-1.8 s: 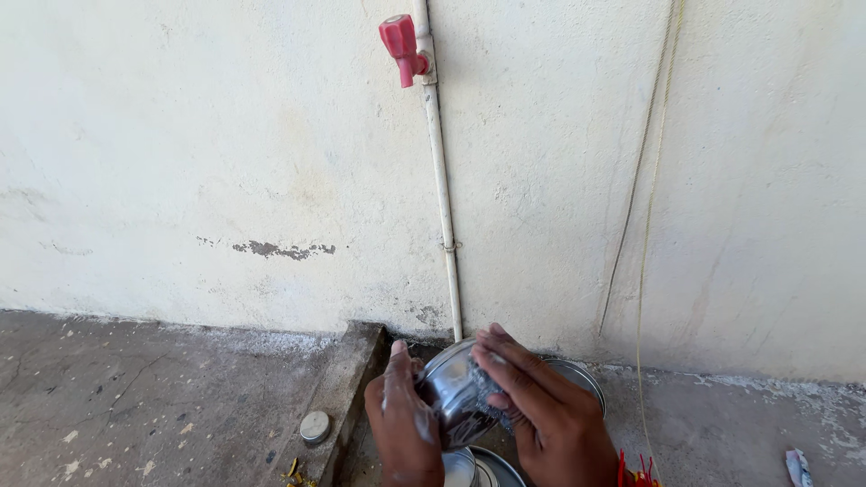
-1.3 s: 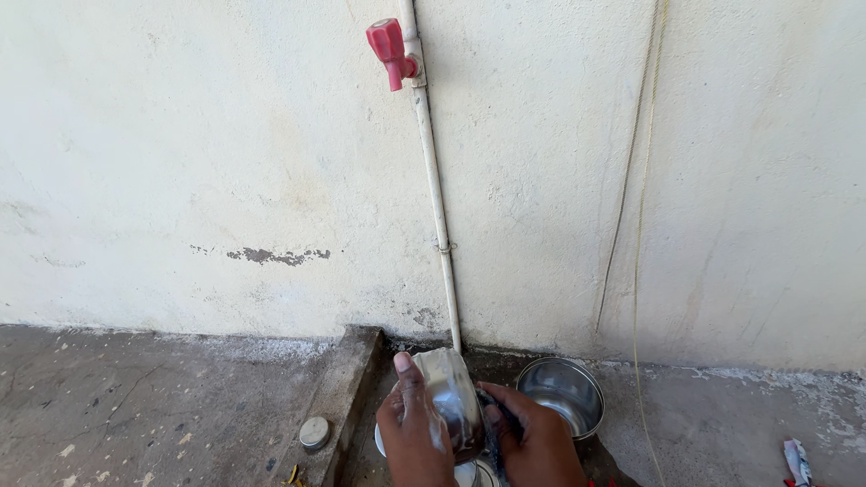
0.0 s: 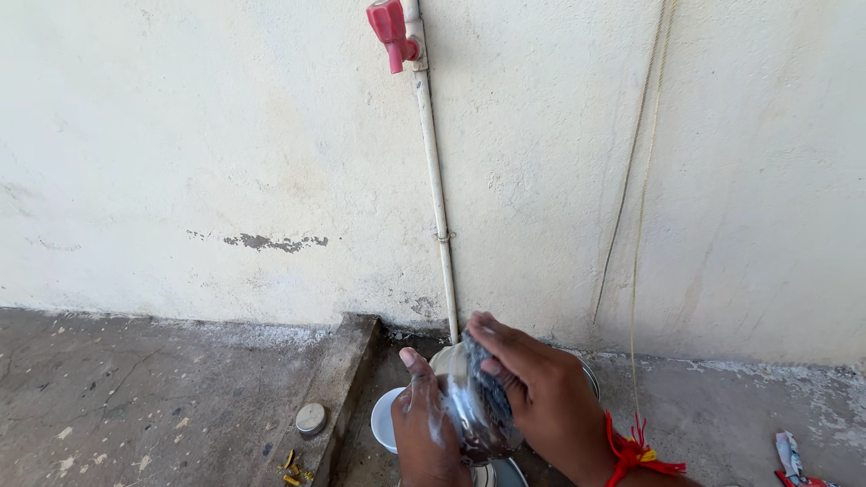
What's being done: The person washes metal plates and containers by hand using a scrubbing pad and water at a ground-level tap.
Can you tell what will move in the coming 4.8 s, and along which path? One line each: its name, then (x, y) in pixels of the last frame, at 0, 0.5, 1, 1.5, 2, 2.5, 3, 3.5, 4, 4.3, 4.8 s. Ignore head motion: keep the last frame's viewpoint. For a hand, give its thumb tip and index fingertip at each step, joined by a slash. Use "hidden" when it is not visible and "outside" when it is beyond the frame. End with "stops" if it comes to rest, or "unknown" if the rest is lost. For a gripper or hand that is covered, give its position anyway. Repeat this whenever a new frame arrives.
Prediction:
small steel bowl: (474, 403) (468, 404) (463, 397) (457, 390) (453, 388) (455, 395) (452, 391) (446, 385) (426, 372) (420, 366) (427, 359)
blue-grey scrubbing pad: (490, 379) (480, 380) (496, 382) (491, 379) (492, 380) (493, 387) (485, 389) (490, 416) (472, 389) (464, 405) (478, 390)
left hand: (398, 346)/(457, 384) (398, 342)/(457, 389) (389, 337)/(451, 379) (379, 341)/(440, 372) (378, 339)/(441, 365) (385, 342)/(446, 379) (373, 340)/(443, 365) (372, 339)/(437, 364) (344, 331)/(403, 360) (337, 324)/(397, 351) (349, 320)/(394, 345)
right hand: (490, 370)/(473, 328) (485, 372)/(467, 334) (493, 377)/(478, 336) (485, 375)/(476, 330) (491, 386)/(477, 339) (485, 384)/(475, 343) (480, 398)/(469, 359) (472, 412)/(466, 380) (477, 404)/(457, 365) (470, 425)/(455, 395) (480, 429)/(464, 407)

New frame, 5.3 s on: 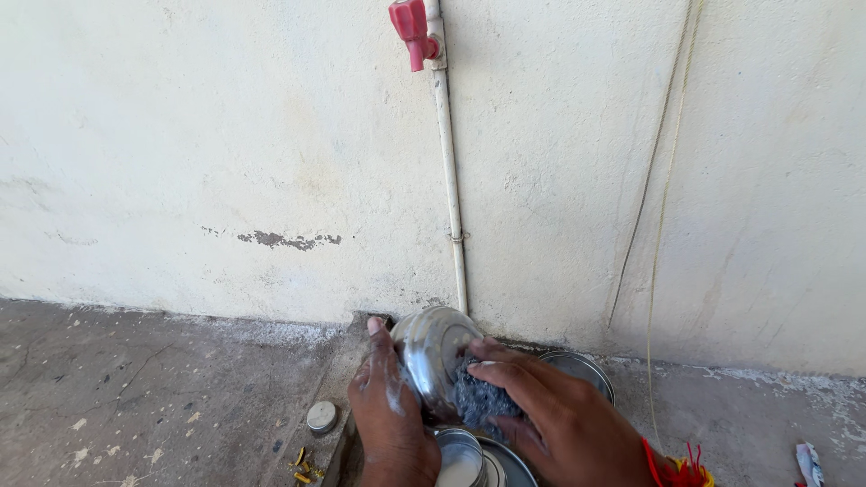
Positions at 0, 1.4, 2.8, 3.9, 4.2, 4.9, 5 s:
small steel bowl: (437, 361) (470, 394) (483, 392) (506, 366) (477, 343) (465, 373) (469, 377)
blue-grey scrubbing pad: (482, 396) (513, 415) (520, 390) (527, 433) (533, 391) (521, 379) (524, 375)
left hand: (365, 319)/(415, 343) (419, 348)/(445, 377) (428, 341)/(445, 373) (495, 342)/(510, 373) (495, 370)/(488, 349) (478, 397)/(481, 393) (480, 400)/(482, 388)
right hand: (492, 426)/(475, 370) (514, 419)/(494, 374) (520, 388)/(502, 340) (525, 381)/(500, 398) (537, 355)/(515, 371) (527, 379)/(521, 330) (531, 376)/(524, 332)

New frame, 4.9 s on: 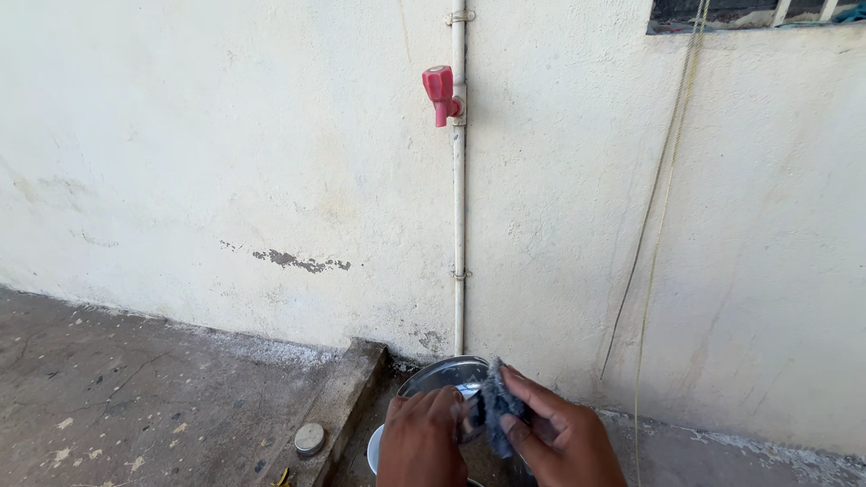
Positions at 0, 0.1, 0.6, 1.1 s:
small steel bowl: (449, 398) (452, 403) (468, 393) (465, 389)
blue-grey scrubbing pad: (499, 406) (503, 405) (519, 382) (522, 385)
left hand: (459, 422)/(462, 419) (461, 426)/(464, 415) (473, 415)/(473, 412) (478, 417)/(475, 416)
right hand: (504, 406)/(503, 361) (509, 406)/(507, 365) (512, 388)/(515, 359) (512, 387)/(519, 362)

